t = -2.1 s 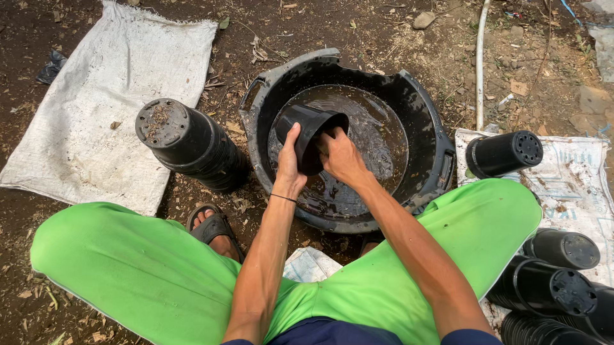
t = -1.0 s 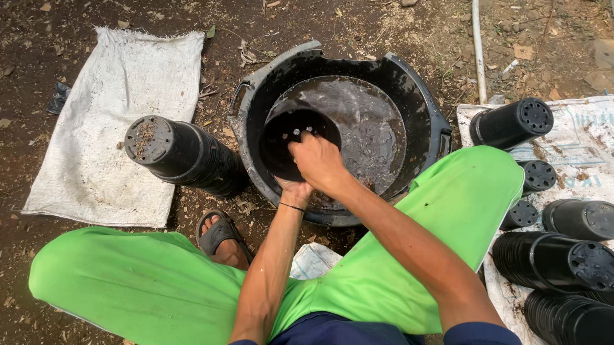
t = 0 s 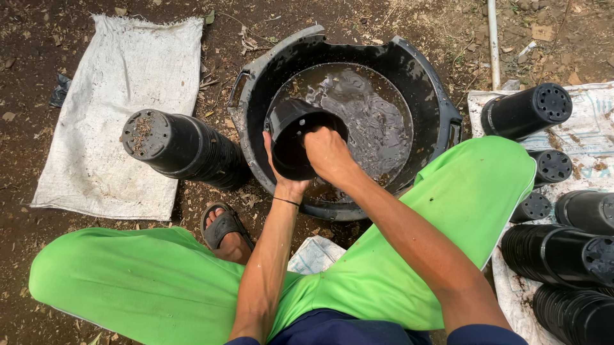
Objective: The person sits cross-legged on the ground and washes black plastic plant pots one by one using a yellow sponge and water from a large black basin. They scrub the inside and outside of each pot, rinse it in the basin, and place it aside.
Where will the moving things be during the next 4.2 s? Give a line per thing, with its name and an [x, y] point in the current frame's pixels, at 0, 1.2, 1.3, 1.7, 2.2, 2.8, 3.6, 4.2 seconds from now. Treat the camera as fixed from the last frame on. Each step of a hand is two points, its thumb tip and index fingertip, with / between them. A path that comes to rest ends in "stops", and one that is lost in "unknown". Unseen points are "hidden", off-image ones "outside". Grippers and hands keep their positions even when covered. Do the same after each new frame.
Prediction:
black plastic plant pot: [305, 138] [301, 139] [298, 134] [302, 139] [306, 138] [355, 160] [305, 128] [294, 117]
yellow sponge: hidden [285, 141] [285, 148] [283, 136] [287, 132] [293, 109] [333, 117] [328, 120]
left hand: [264, 131]/[296, 126] [284, 145]/[298, 131] [280, 144]/[294, 132] [278, 146]/[298, 132] [285, 143]/[302, 130] [311, 153]/[330, 144] [268, 134]/[299, 118] [275, 137]/[315, 129]
right hand: [317, 147]/[315, 145] [289, 151]/[286, 133] [298, 157]/[303, 158] [283, 140]/[293, 144] [286, 140]/[285, 123] [288, 108]/[292, 111] [331, 128]/[335, 106] [329, 134]/[326, 109]

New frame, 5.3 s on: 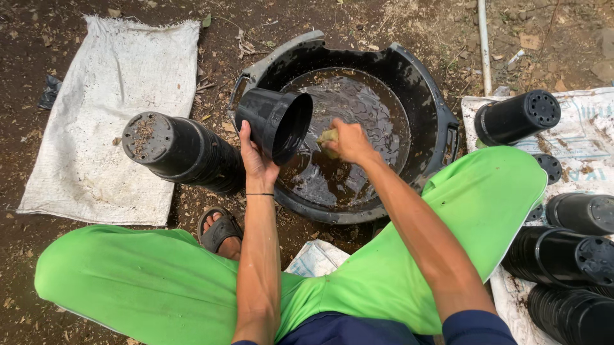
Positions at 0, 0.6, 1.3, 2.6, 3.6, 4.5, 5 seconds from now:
black plastic plant pot: [275, 124] [278, 131] [298, 142] [313, 152] [303, 143] [307, 148] [309, 143]
yellow sponge: [329, 142] [315, 161] [304, 147] [298, 149] [290, 158] [292, 144] [285, 146]
left hand: [243, 122]/[263, 111] [236, 133]/[262, 116] [264, 141]/[286, 127] [293, 152]/[309, 145] [290, 153]/[304, 145] stops
right hand: [323, 142]/[329, 130] [315, 160]/[319, 161] [304, 155]/[305, 139] [297, 158]/[294, 148] [289, 165]/[284, 155] [290, 143]/[289, 136] [283, 155]/[278, 145]

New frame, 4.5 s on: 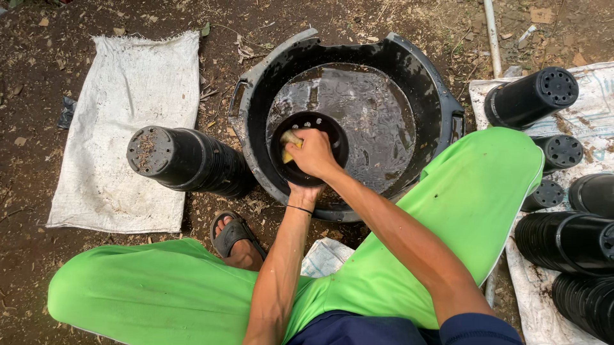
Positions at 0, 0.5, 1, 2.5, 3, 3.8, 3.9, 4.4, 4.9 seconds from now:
black plastic plant pot: [309, 148] [310, 142] [307, 148] [307, 145] [309, 147] [309, 146] [307, 146] [300, 139] [275, 134]
yellow sponge: [291, 145] [283, 148] [294, 153] [294, 154] [296, 159] [295, 153] [294, 159] [300, 147] [352, 164]
left hand: [292, 154]/[310, 145] [288, 153]/[305, 147] [288, 151]/[307, 139] [290, 149]/[304, 140] [286, 149]/[298, 134] [288, 149]/[303, 136] [286, 147]/[302, 137] [269, 148]/[296, 133] [250, 144]/[272, 126]
right hand: [289, 144]/[287, 138] [282, 157]/[276, 147] [293, 153]/[287, 130] [299, 161]/[283, 143] [298, 162]/[283, 145] [300, 160]/[285, 138] [300, 164]/[282, 146] [302, 150]/[284, 135] [357, 175]/[354, 159]

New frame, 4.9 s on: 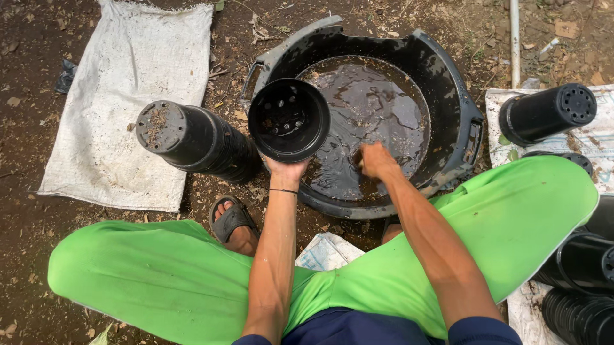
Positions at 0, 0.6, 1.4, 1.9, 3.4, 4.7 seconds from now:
black plastic plant pot: [289, 120] [316, 125] [332, 130] [331, 133] [329, 121] [325, 127]
yellow sponge: [361, 159] [370, 95] [318, 156] [322, 165] [365, 114] [329, 149]
left hand: [263, 127]/[287, 111] [292, 129]/[315, 118] [313, 137]/[328, 133] [306, 138]/[326, 132] [291, 119]/[326, 115] [297, 114]/[315, 114]
right hand: [365, 170]/[363, 154] [371, 83]/[366, 79] [317, 160]/[315, 154] [325, 165]/[320, 162] [355, 105]/[370, 103] [322, 148]/[322, 147]

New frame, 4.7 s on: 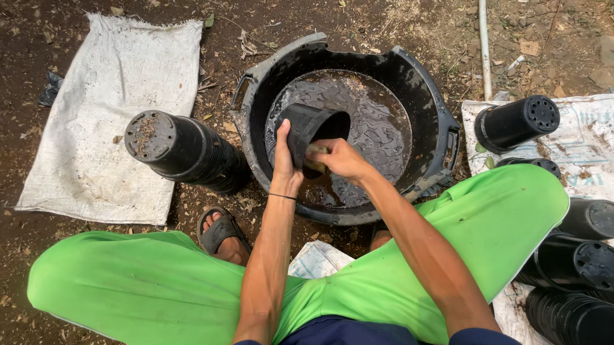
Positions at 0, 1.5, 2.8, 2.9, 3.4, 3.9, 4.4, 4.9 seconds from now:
black plastic plant pot: [313, 135] [302, 134] [316, 157] [312, 154] [310, 133] [296, 119] [322, 129] [317, 126]
yellow sponge: [316, 157] hidden [411, 98] [410, 100] [386, 102] [386, 115] [379, 130] [373, 141]
left hand: [286, 122]/[303, 123] [265, 134]/[284, 123] [315, 138]/[304, 155] [313, 137]/[296, 154] [323, 154]/[292, 115] [263, 111]/[285, 105] [283, 119]/[319, 115] [277, 114]/[312, 117]
right hand: [309, 156]/[310, 155] [307, 167]/[307, 156] [416, 91]/[411, 87] [415, 91]/[409, 88] [378, 101]/[389, 91] [377, 125]/[393, 99] [346, 133]/[362, 129] [344, 124]/[350, 117]

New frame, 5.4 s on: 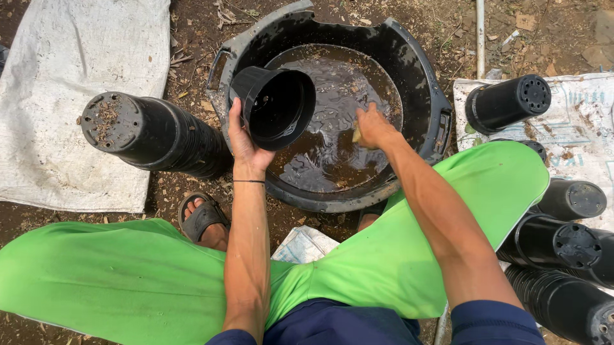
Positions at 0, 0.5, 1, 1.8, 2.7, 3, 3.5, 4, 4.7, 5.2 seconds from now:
black plastic plant pot: [273, 105] [277, 108] [305, 123] [305, 125] [321, 128] [305, 126] [291, 121] [304, 119] [304, 120] [280, 121]
yellow sponge: [358, 133] [346, 149] [322, 134] [300, 143] hidden hidden [359, 85] hidden hidden hidden
left hand: [235, 100]/[262, 92] [234, 106]/[265, 93] [271, 113]/[299, 107] [271, 115]/[299, 111] [280, 117]/[307, 111] [265, 126]/[289, 113] [253, 114]/[280, 101] [269, 115]/[294, 109] [261, 115]/[289, 106] [241, 113]/[271, 102]
right hand: [363, 140]/[361, 117] [350, 154]/[353, 138] [325, 144]/[325, 123] [301, 149]/[295, 137] [300, 130]/[298, 124] [304, 141]/[310, 139] [348, 90]/[358, 72] [311, 136]/[314, 133] [290, 134]/[292, 128] [327, 150]/[328, 149]

